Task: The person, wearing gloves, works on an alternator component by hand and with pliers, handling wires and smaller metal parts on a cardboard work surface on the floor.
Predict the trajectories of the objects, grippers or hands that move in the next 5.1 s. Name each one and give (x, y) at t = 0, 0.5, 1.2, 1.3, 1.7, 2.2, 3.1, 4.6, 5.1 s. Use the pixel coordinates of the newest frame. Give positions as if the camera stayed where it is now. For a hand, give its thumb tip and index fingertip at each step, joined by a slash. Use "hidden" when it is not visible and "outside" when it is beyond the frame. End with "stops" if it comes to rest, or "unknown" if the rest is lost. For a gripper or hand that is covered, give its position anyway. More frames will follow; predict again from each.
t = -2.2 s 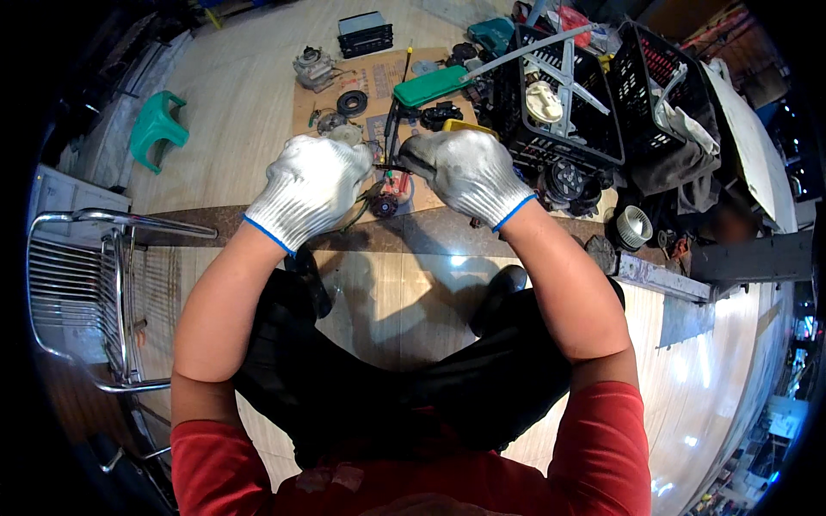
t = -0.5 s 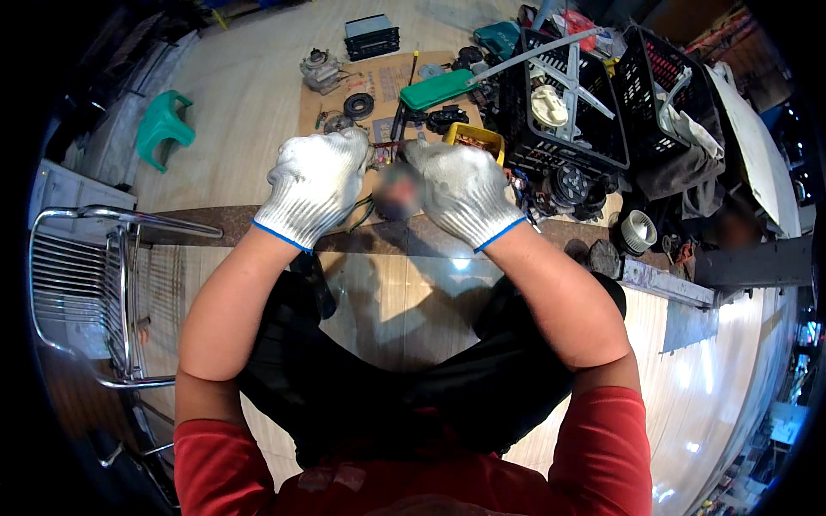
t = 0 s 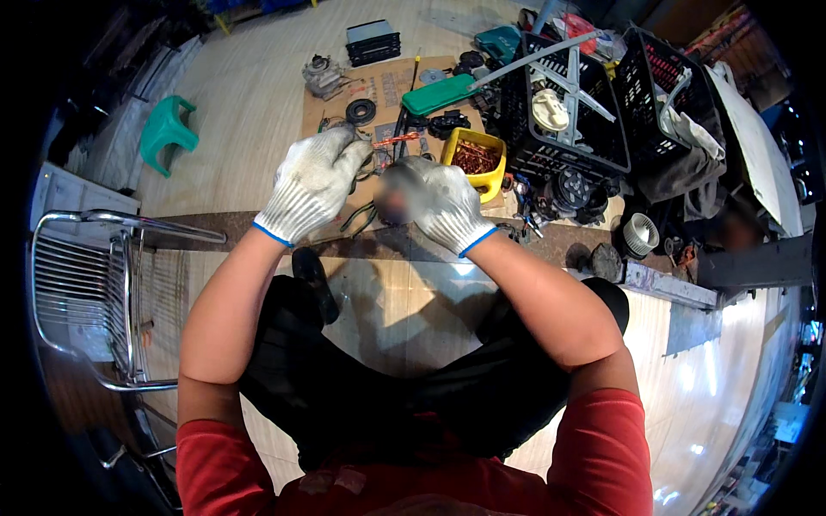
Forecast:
twisted copper wire bundle: (391, 141) (393, 149) (408, 173) (409, 174) (409, 175) (410, 174) (406, 151) (388, 162) (386, 138)
left hand: (364, 143)/(351, 153) (366, 158)/(357, 152) (394, 176)/(383, 173) (398, 180)/(388, 167) (395, 176)/(388, 186) (391, 170)/(379, 182) (377, 171)/(381, 153) (367, 174)/(355, 170) (367, 151)/(354, 152)
right hand: (401, 191)/(400, 185) (436, 147)/(448, 114) (407, 189)/(424, 176) (408, 188)/(423, 177) (410, 191)/(422, 176) (427, 184)/(427, 155) (426, 151)/(435, 140) (421, 169)/(426, 164) (394, 179)/(407, 175)

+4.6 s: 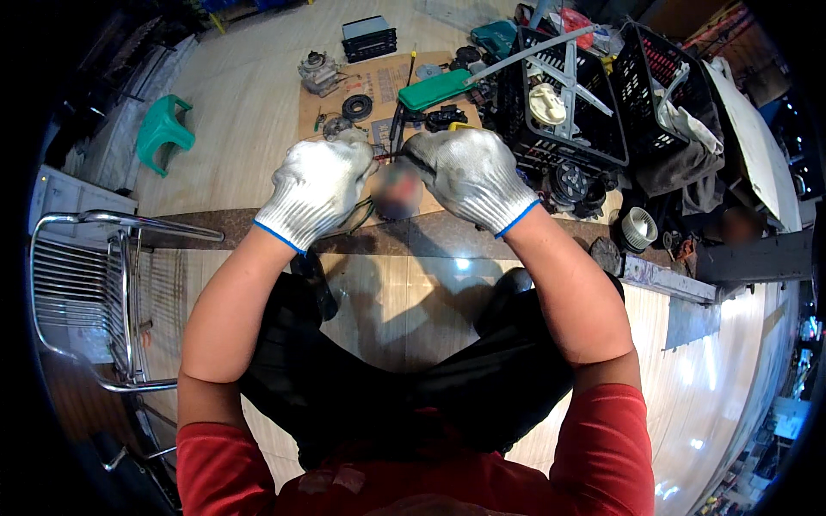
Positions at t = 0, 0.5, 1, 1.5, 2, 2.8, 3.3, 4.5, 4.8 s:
twisted copper wire bundle: (386, 156) (383, 131) (389, 167) (383, 148) (391, 137) (380, 156) (396, 140) (386, 161) (390, 149)
left hand: (365, 168)/(353, 165) (364, 145)/(352, 146) (375, 185)/(367, 186) (365, 158)/(345, 161) (369, 146)/(359, 161) (360, 169)/(348, 166) (375, 149)/(367, 164) (372, 168)/(354, 167) (370, 157)/(354, 159)
right hand: (419, 163)/(423, 158) (392, 173)/(405, 168) (417, 169)/(406, 154) (421, 166)/(421, 165) (399, 167)/(401, 157) (414, 177)/(416, 176) (408, 174)/(393, 162) (423, 176)/(430, 177) (416, 179)/(424, 181)

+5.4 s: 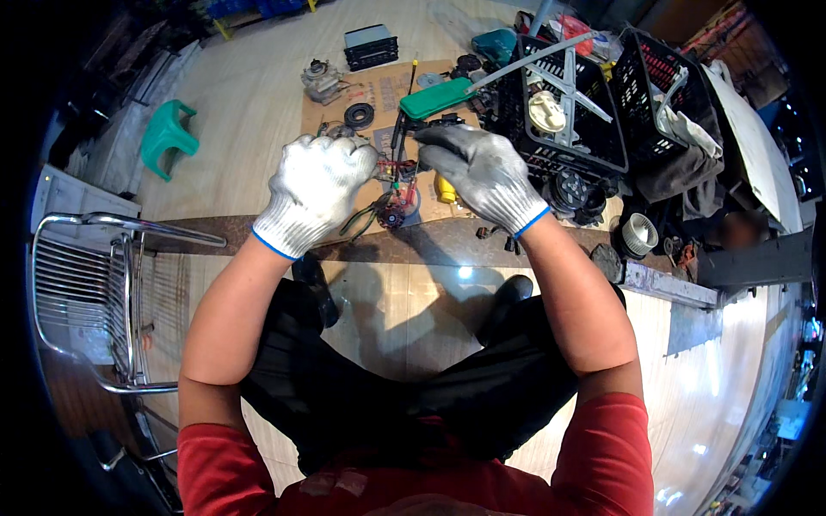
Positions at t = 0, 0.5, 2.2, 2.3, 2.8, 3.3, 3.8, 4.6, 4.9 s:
twisted copper wire bundle: (394, 163) (399, 175) (400, 152) (401, 154) (402, 177) (404, 180) (397, 165) (407, 171) (413, 177)
left hand: (357, 169)/(357, 160) (383, 182)/(373, 173) (375, 161)/(368, 170) (376, 162)/(371, 173) (377, 181)/(371, 175) (383, 183)/(375, 189) (378, 177)/(365, 164) (381, 175)/(375, 169) (387, 176)/(379, 170)
right hand: (423, 156)/(425, 139) (403, 193)/(421, 174) (414, 176)/(414, 171) (415, 177)/(415, 171) (452, 136)/(453, 125) (425, 189)/(421, 180) (425, 172)/(422, 155) (440, 166)/(443, 150) (423, 185)/(431, 160)

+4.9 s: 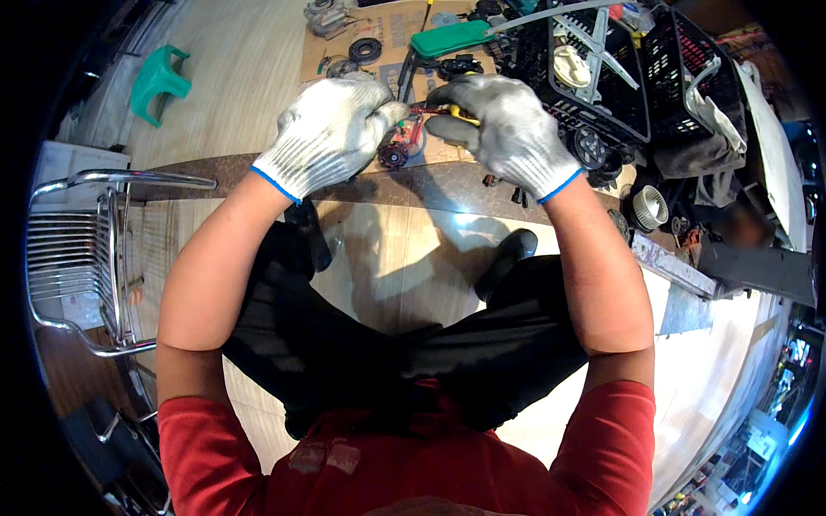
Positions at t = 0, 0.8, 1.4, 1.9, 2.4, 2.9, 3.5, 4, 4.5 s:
twisted copper wire bundle: (427, 111) (423, 103) (435, 108) (434, 107) (441, 109) (429, 106) (425, 105) (423, 101) (427, 92)
left hand: (397, 107)/(388, 101) (398, 109)/(390, 99) (399, 112)/(393, 107) (403, 113)/(393, 122) (406, 126)/(393, 110) (412, 115)/(401, 115) (402, 115)/(392, 105) (393, 104)/(389, 92) (397, 99)/(387, 91)
right hand: (438, 121)/(449, 94) (443, 130)/(453, 92) (456, 118)/(459, 102) (440, 123)/(459, 109) (439, 128)/(458, 110) (442, 120)/(470, 113) (455, 114)/(457, 100) (462, 114)/(461, 100) (467, 89)/(460, 80)

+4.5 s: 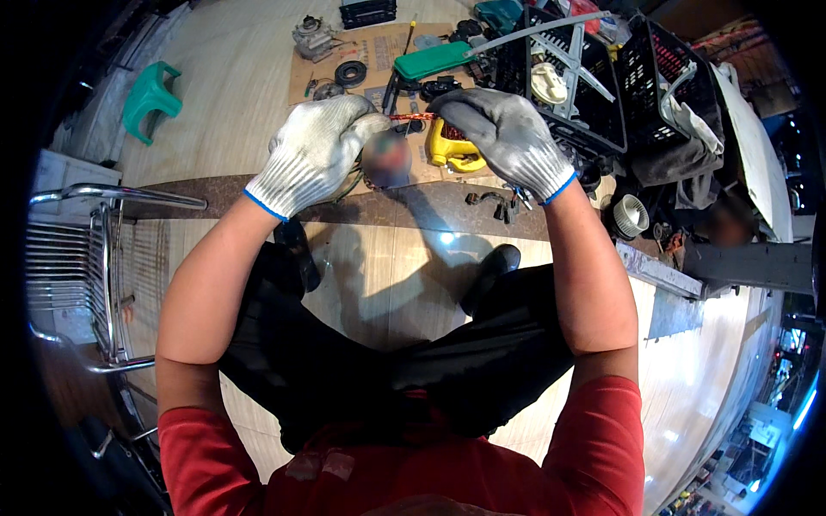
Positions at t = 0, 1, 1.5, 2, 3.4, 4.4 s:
twisted copper wire bundle: (410, 117) (405, 98) (399, 91) (400, 102) (399, 130) (412, 137)
left hand: (382, 125)/(374, 116) (371, 109)/(361, 107) (368, 104)/(362, 101) (373, 112)/(367, 105) (377, 126)/(362, 145) (391, 127)/(388, 155)
right hand: (446, 114)/(441, 105) (427, 111)/(424, 110) (423, 120)/(416, 122) (420, 115)/(419, 120) (429, 152)/(436, 129) (429, 146)/(449, 127)

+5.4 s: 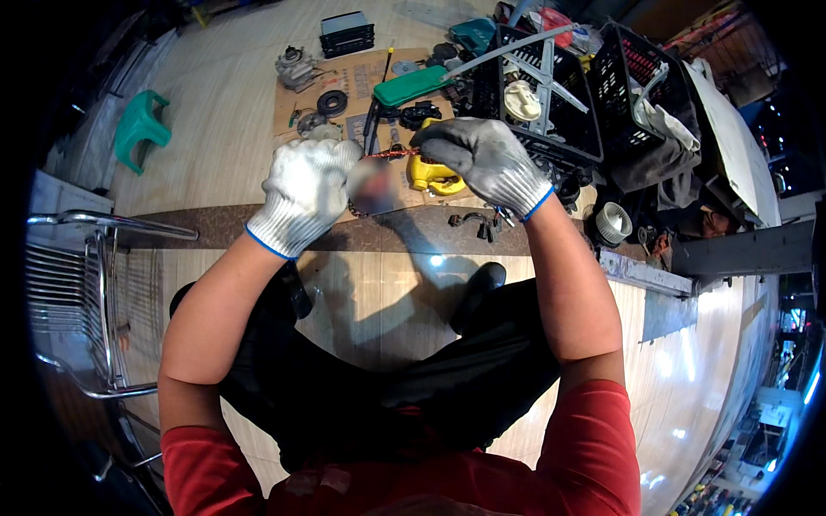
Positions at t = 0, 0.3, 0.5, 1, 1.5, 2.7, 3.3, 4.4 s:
twisted copper wire bundle: (391, 154) (387, 156) (384, 158) (377, 162) (364, 161) (360, 165) (366, 162) (398, 221)
left hand: (366, 165)/(347, 162) (363, 167)/(348, 164) (363, 166)/(354, 165) (351, 163)/(350, 181) (345, 159)/(331, 172) (338, 160)/(331, 155) (332, 146)/(333, 128) (487, 106)/(492, 73)
right hand: (427, 148)/(424, 140) (410, 167)/(419, 155) (425, 167)/(434, 158) (423, 159)/(426, 155) (417, 171)/(409, 156) (396, 179)/(401, 168) (420, 187)/(424, 182) (409, 222)/(419, 224)

